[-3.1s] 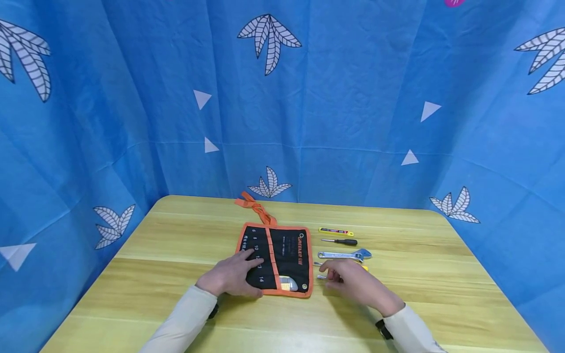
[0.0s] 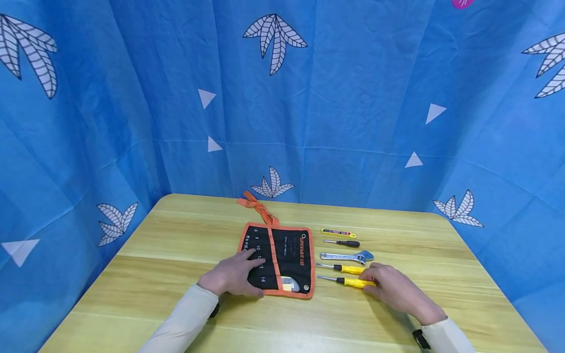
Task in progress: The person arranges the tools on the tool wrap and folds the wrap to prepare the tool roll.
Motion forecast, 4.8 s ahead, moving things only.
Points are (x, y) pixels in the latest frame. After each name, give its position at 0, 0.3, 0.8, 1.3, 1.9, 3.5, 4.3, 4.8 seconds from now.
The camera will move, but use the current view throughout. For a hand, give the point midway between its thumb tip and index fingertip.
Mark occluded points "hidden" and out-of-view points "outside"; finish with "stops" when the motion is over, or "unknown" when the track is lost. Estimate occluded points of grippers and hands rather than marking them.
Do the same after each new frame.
yellow-handled screwdriver: (348, 282) (347, 280) (342, 279) (336, 279) (330, 277) (312, 274) (307, 274) (301, 273)
right hand: (361, 284) (361, 281) (356, 280) (349, 280) (343, 278) (325, 275) (320, 275) (314, 275)

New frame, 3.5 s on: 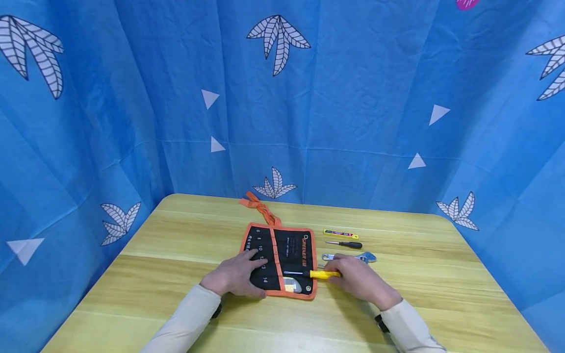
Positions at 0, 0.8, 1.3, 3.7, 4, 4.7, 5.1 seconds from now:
yellow-handled screwdriver: (314, 275) (309, 274) (303, 274) (292, 271) stops
right hand: (327, 276) (322, 276) (316, 276) (304, 272) stops

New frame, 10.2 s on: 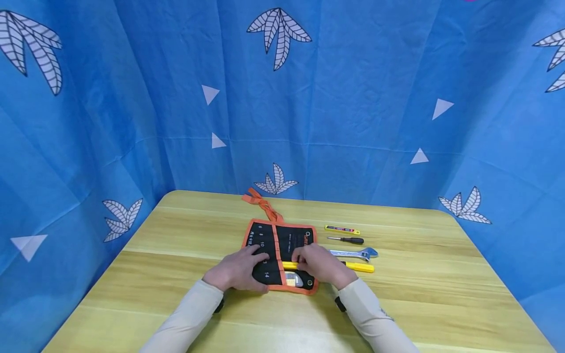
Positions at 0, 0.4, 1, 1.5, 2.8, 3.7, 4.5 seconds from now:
right hand: (296, 264) (294, 264) (295, 264) (293, 263) (291, 263) (330, 259) (362, 269)

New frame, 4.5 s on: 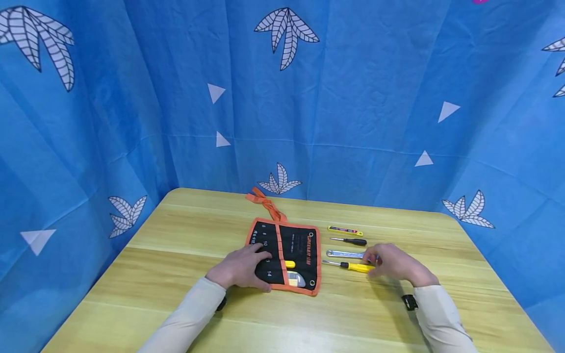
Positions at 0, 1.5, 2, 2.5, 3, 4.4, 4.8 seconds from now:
yellow-handled screwdriver: (350, 267) (351, 262) (343, 256) (328, 254) (318, 255) (303, 256) (301, 256)
right hand: (365, 270) (366, 264) (358, 258) (342, 256) (332, 255) (318, 255) (315, 255)

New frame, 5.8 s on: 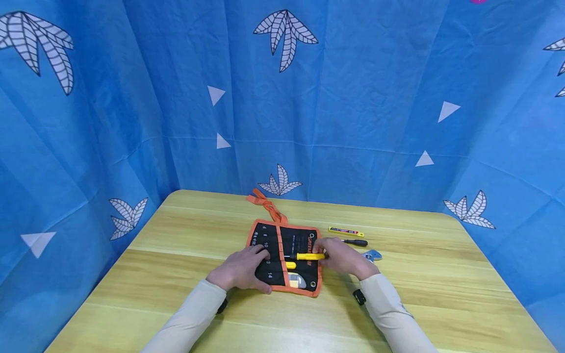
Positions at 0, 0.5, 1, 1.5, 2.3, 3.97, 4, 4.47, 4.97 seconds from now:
yellow-handled screwdriver: (300, 257) (296, 257) (295, 257) (294, 256) (293, 256) (288, 256) stops
right hand: (318, 257) (313, 258) (311, 258) (309, 256) stops

